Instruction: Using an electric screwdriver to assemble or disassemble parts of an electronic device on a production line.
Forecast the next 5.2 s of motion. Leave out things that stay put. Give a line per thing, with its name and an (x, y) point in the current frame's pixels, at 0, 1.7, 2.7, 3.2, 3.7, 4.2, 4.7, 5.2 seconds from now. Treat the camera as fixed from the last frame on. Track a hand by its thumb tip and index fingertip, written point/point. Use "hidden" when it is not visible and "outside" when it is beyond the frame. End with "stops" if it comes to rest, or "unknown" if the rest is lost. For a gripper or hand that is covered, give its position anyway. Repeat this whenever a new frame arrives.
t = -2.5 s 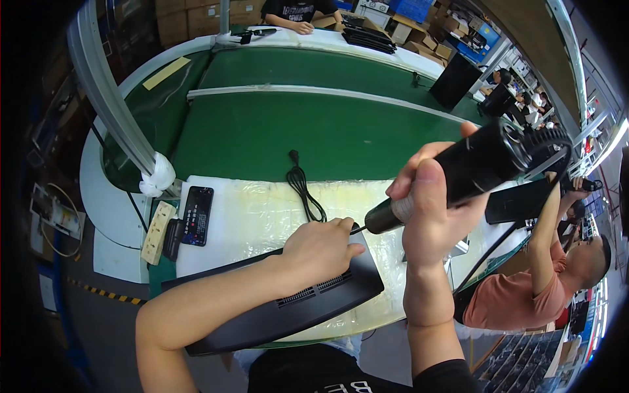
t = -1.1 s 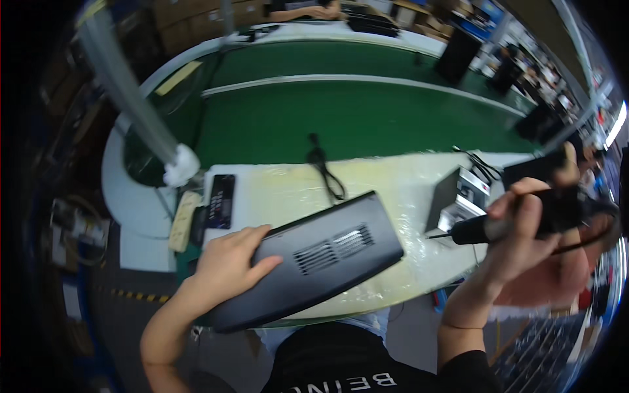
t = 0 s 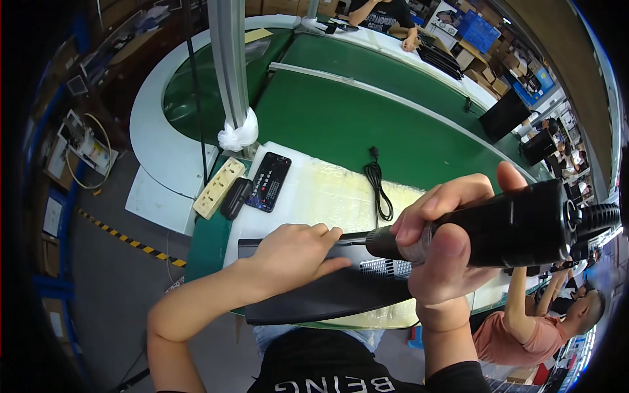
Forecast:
black electric screwdriver: (477, 232) (520, 286) (606, 165) (598, 153) (596, 147) (560, 285) (517, 277) (535, 294)
black vented device with power cord: (334, 285) (455, 254) (475, 244) (475, 240) (475, 240) (444, 225) (394, 216) (396, 240)
left hand: (346, 262)/(329, 239) (452, 171)/(427, 148) (505, 219)/(490, 186) (504, 219)/(488, 183) (504, 217)/(490, 180) (375, 152)/(393, 167) (317, 156)/(335, 175) (415, 194)/(395, 197)
right hand: (445, 234)/(498, 148) (525, 272)/(537, 277) unknown

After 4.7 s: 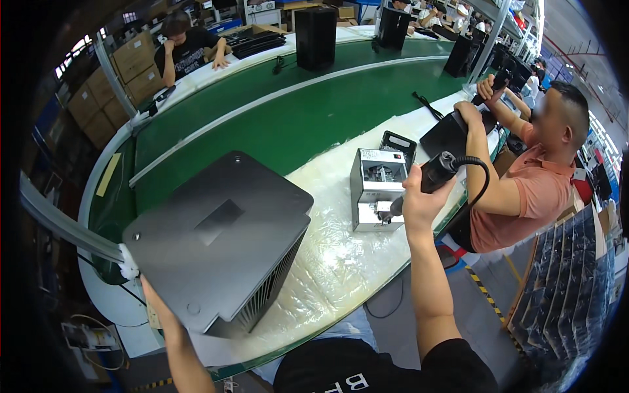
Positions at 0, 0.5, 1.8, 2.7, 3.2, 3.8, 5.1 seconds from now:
black electric screwdriver: (425, 180) (437, 200) (156, 178) (430, 187) (416, 190) (141, 257) (137, 258)
black vented device with power cord: (224, 246) (246, 259) (242, 273) (242, 261) (239, 264) (255, 275) (258, 273)
left hand: (140, 258)/(164, 256) (236, 209)/(232, 221) (245, 256)/(227, 242) (170, 278)/(167, 268) (184, 304)/(175, 289) (203, 297)/(188, 289) (204, 301)/(191, 287)
right hand: (414, 168)/(431, 166) (445, 174)/(466, 146) (140, 185)/(149, 130) (429, 166)/(440, 166) (414, 171)/(429, 168) (106, 255)/(116, 157) (93, 256)/(101, 141)

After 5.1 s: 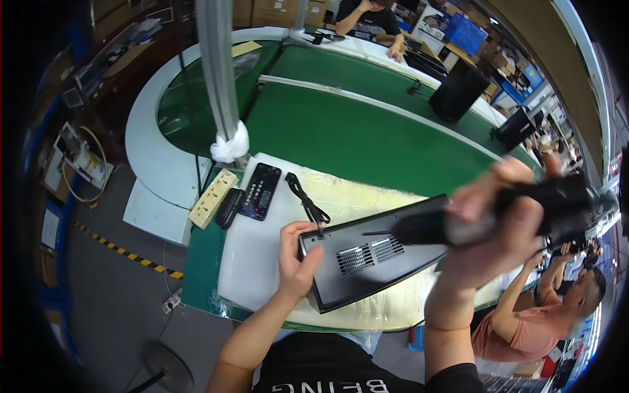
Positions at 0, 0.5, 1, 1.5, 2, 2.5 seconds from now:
black electric screwdriver: (496, 216) (509, 275) (514, 275) (464, 234) (393, 207) (388, 184)
black vented device with power cord: (374, 255) (383, 248) (376, 247) (369, 272) (365, 280) (368, 271)
left hand: (319, 248)/(310, 225) (301, 252)/(303, 232) (301, 255)/(301, 232) (314, 257)/(314, 237) (325, 255)/(322, 237) (322, 254)/(322, 237)
right hand: (537, 206)/(550, 146) (520, 262)/(526, 268) (532, 260)/(531, 259) (517, 235)/(524, 151) (379, 209)/(431, 118) (363, 180)/(405, 107)

